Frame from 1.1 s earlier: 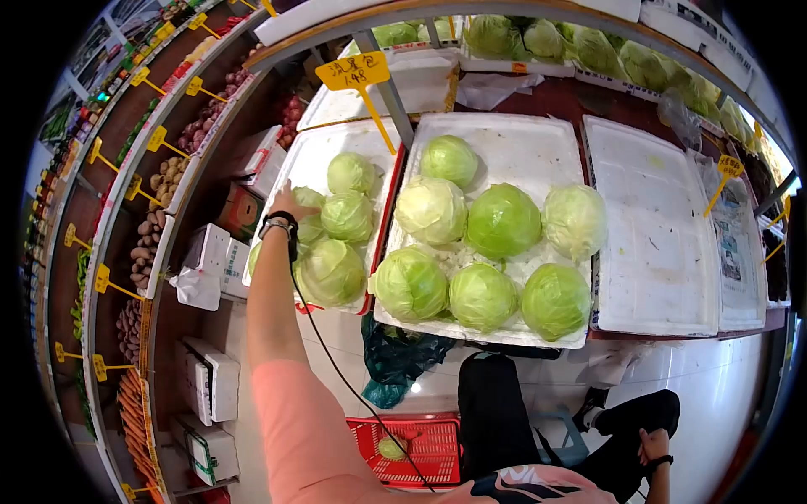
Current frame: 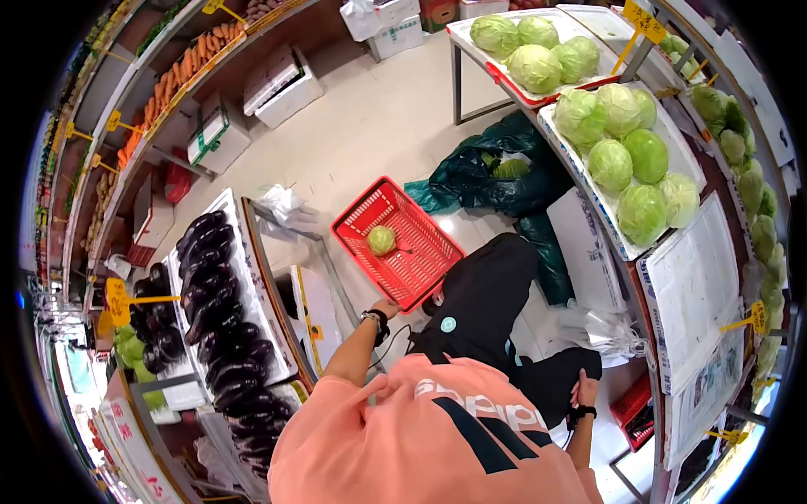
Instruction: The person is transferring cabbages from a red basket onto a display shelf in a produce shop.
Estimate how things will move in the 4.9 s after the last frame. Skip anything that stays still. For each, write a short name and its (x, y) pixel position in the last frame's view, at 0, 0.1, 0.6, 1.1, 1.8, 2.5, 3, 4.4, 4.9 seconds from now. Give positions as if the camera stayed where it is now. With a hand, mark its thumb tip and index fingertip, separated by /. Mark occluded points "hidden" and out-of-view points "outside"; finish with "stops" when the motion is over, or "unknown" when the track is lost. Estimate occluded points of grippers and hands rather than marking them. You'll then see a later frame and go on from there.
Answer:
small pale green cabbage: (381, 239) (381, 239) (381, 239) (382, 236) (392, 223) (393, 119) (390, 104) (441, 13) outside
left hand: (402, 305)/(395, 305) (395, 294)/(389, 294) (380, 241)/(360, 229) (391, 238)/(370, 223) (402, 216)/(380, 206) (401, 106)/(369, 87) (382, 73)/(367, 86) outside outside
right hand: (585, 367)/(574, 391) (586, 372)/(574, 395) (578, 368)/(572, 390) (574, 355)/(571, 376) (589, 346)/(589, 365) (592, 212)/(596, 229) (595, 163)/(597, 177) (601, 49)/(606, 52) (473, 11)/outside

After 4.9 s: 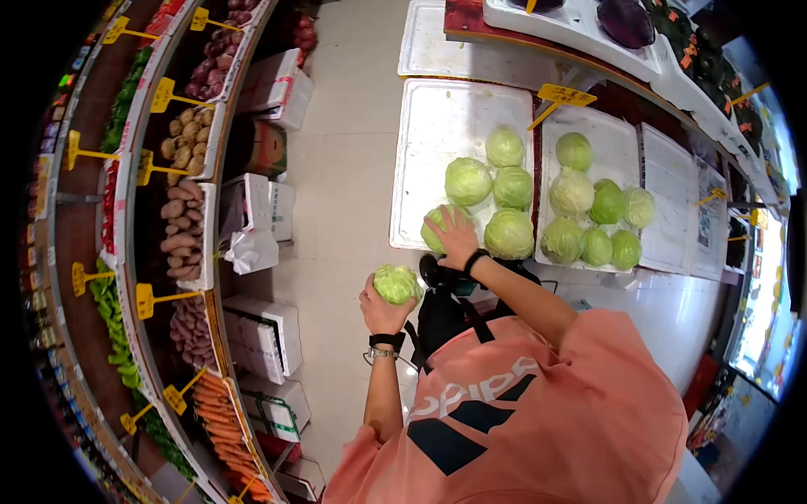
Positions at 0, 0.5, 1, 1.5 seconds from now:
small pale green cabbage: (396, 285) (377, 256) (418, 223) (417, 227)
leafy pale green cabbage: (445, 228) (452, 230) (460, 231) (461, 234)
left hand: (412, 299)/(373, 275) (387, 276)/(363, 238) (411, 244)/(427, 207) (421, 241)/(432, 211)
right hand: (442, 261)/(427, 218) (445, 245)/(434, 216) (454, 253)/(447, 219) (477, 318)/(496, 295)

